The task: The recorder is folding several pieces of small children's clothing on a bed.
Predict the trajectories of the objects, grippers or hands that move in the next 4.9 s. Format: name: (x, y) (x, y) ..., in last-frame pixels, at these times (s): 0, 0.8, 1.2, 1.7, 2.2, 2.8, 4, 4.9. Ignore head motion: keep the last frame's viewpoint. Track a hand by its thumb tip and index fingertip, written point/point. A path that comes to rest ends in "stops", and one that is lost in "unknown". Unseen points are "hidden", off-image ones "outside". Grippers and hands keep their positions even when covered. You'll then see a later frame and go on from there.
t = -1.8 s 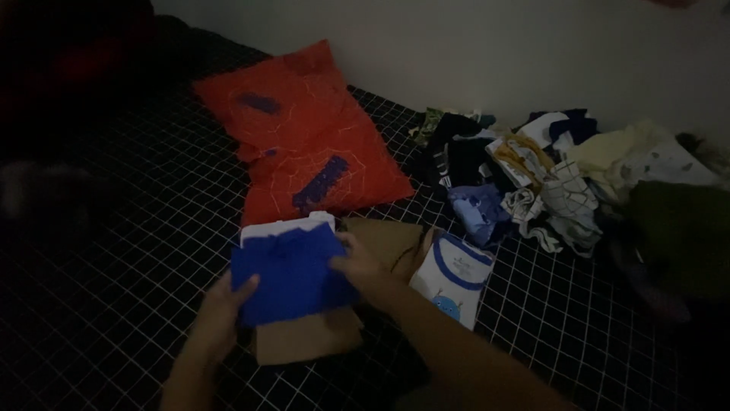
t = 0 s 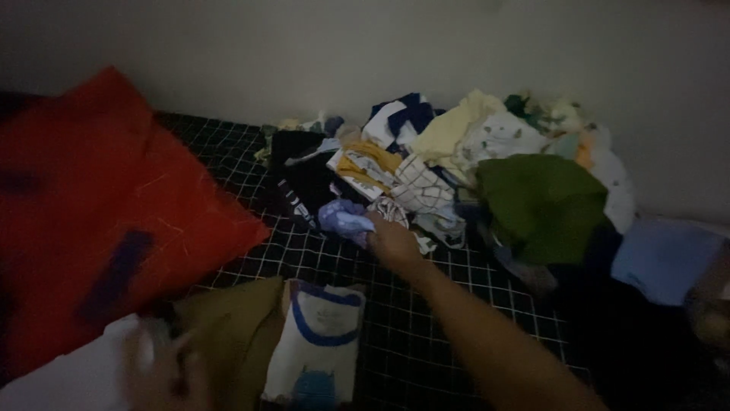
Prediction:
navy shorts with HIPPO lettering: hidden (436, 315) (437, 332) (425, 327) (504, 330) (501, 340) (525, 347) (554, 352)
periwinkle hippo-print T-shirt: (347, 221) (471, 355) (462, 347) (451, 349) (443, 349) (409, 342) (449, 384) (449, 384)
right hand: (370, 238)/(368, 222) (501, 341)/(500, 328) (445, 382)/(462, 338) (468, 376)/(468, 357) (561, 323)/(549, 322) (528, 340)/(545, 329) (554, 321)/(563, 310) (653, 290)/(641, 282)

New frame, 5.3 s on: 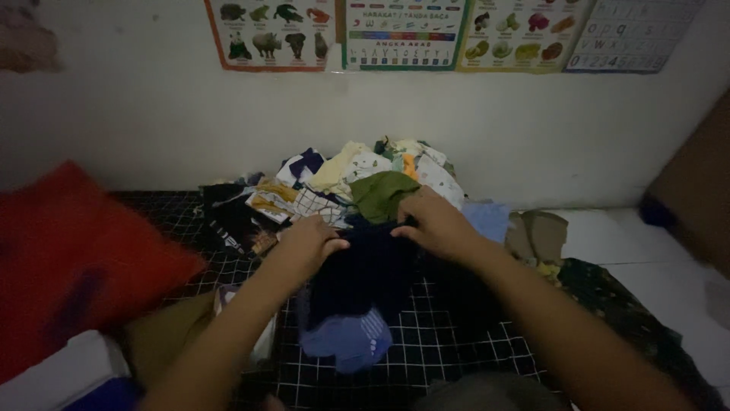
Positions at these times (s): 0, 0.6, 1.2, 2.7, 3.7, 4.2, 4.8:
navy shorts with HIPPO lettering: (363, 269) (361, 284) (371, 286) (360, 270) (317, 287) (298, 311) outside
left hand: (343, 247)/(333, 239) (345, 259)/(370, 225) (363, 233)/(359, 211) (334, 259)/(336, 240) (290, 268)/(324, 284) (275, 299)/(292, 293) outside
right hand: (395, 235)/(405, 220) (394, 247)/(389, 235) (366, 227)/(377, 211) (387, 262)/(378, 242) (320, 303)/(324, 296) (310, 297)/(328, 285) outside/(87, 384)

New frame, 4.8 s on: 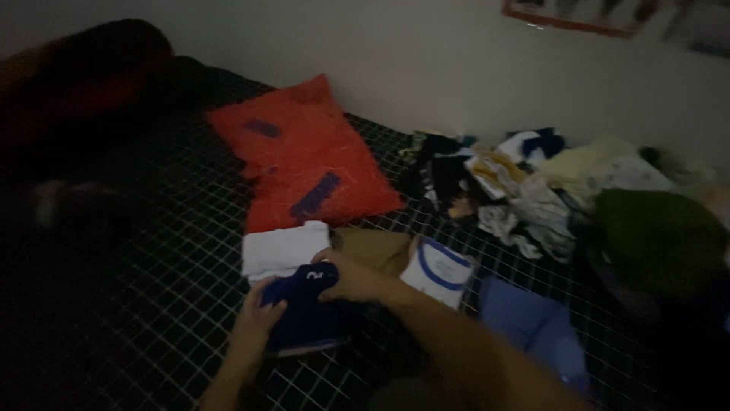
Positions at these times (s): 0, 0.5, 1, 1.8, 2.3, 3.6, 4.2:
navy shorts with HIPPO lettering: (303, 306) (305, 289) stops
periwinkle hippo-print T-shirt: (532, 328) (532, 328) (510, 329) (640, 315) (655, 294) (670, 302) (609, 301)
left hand: (282, 301)/(276, 280) (242, 318)/(229, 310) (481, 309)/(476, 300) (538, 260)/(521, 255) (548, 240)/(548, 258) (667, 241)/(652, 231) (496, 212)/(494, 230)
right hand: (321, 298)/(313, 263) (375, 282)/(369, 264) (520, 339)/(517, 331) (713, 278)/(706, 288) outside (634, 328)/(642, 297) outside

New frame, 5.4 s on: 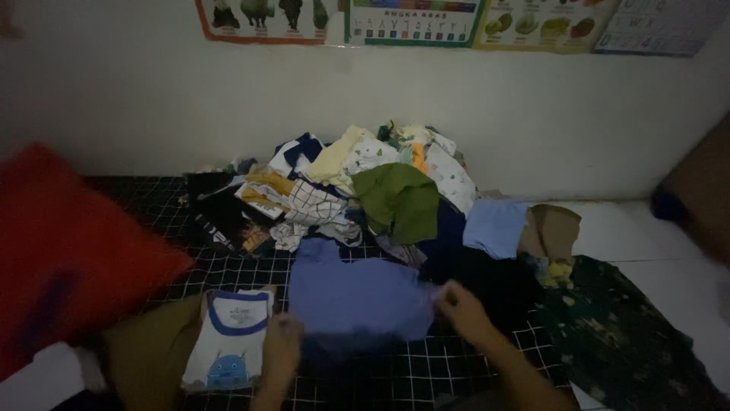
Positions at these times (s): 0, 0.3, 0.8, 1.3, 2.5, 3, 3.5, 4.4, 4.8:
periwinkle hippo-print T-shirt: (357, 299) (360, 274) (367, 265) (380, 276) (362, 312) (363, 312) (360, 309) (368, 318) (370, 322)
left hand: (300, 320)/(293, 321) (273, 263)/(253, 255) (262, 224)/(268, 212) (252, 229)/(251, 216) (398, 362)/(394, 360) (402, 356)/(395, 354) (402, 361)/(397, 356) (419, 379)/(418, 378) outside
right hand: (438, 301)/(440, 301) (471, 238)/(468, 238) (465, 228)/(457, 217) (468, 239)/(458, 234) (405, 315)/(419, 314) (431, 293)/(429, 293) (434, 290)/(430, 290) (412, 300)/(424, 299) (420, 305)/(429, 285)

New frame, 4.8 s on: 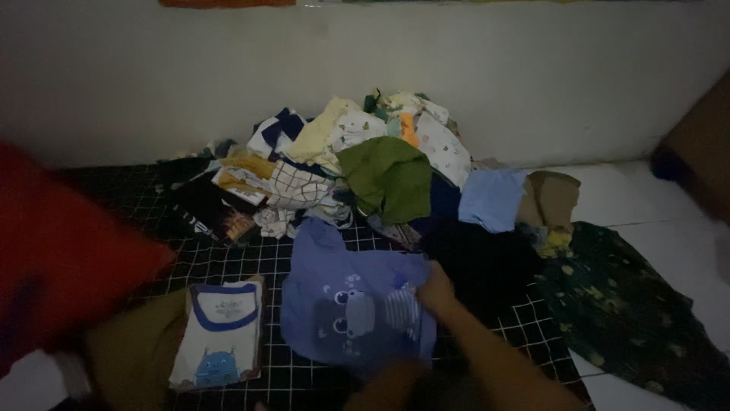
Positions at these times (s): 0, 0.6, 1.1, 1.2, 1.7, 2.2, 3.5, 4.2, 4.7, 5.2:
periwinkle hippo-print T-shirt: (358, 307) (357, 304) (357, 312) (358, 324) (354, 324) (376, 319) (407, 224) (356, 303) (348, 306) (348, 296)
left hand: (428, 398)/(423, 395) (302, 316)/(269, 307) (292, 324)/(286, 335) (294, 319)/(285, 329) (298, 294)/(289, 300) (325, 346)/(327, 326) (283, 150)/(292, 153) (300, 298)/(303, 292) unknown
right hand: (409, 287)/(418, 266) (407, 305)/(420, 289) (423, 315)/(422, 311) (429, 304)/(430, 303) (405, 285)/(398, 266) (357, 256)/(351, 248) (518, 199)/(523, 202) (403, 336)/(403, 334) (438, 313)/(432, 301) (422, 284)/(425, 284)

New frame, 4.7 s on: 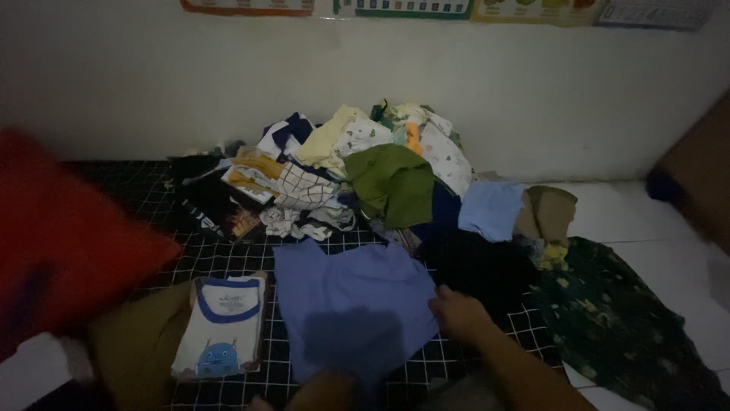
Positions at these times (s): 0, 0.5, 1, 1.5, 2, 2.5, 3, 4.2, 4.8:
periwinkle hippo-print T-shirt: (354, 311) (354, 301) (353, 275) (354, 255) (357, 251) (367, 326) (367, 339) (372, 327) (374, 349)
right hand: (442, 321)/(436, 309) (427, 292)/(430, 292) (450, 255)/(454, 253) (461, 224)/(454, 212) (469, 263)/(468, 263) (459, 344)/(459, 340) (441, 353)/(431, 335) (422, 275)/(416, 263) (449, 322)/(447, 313)

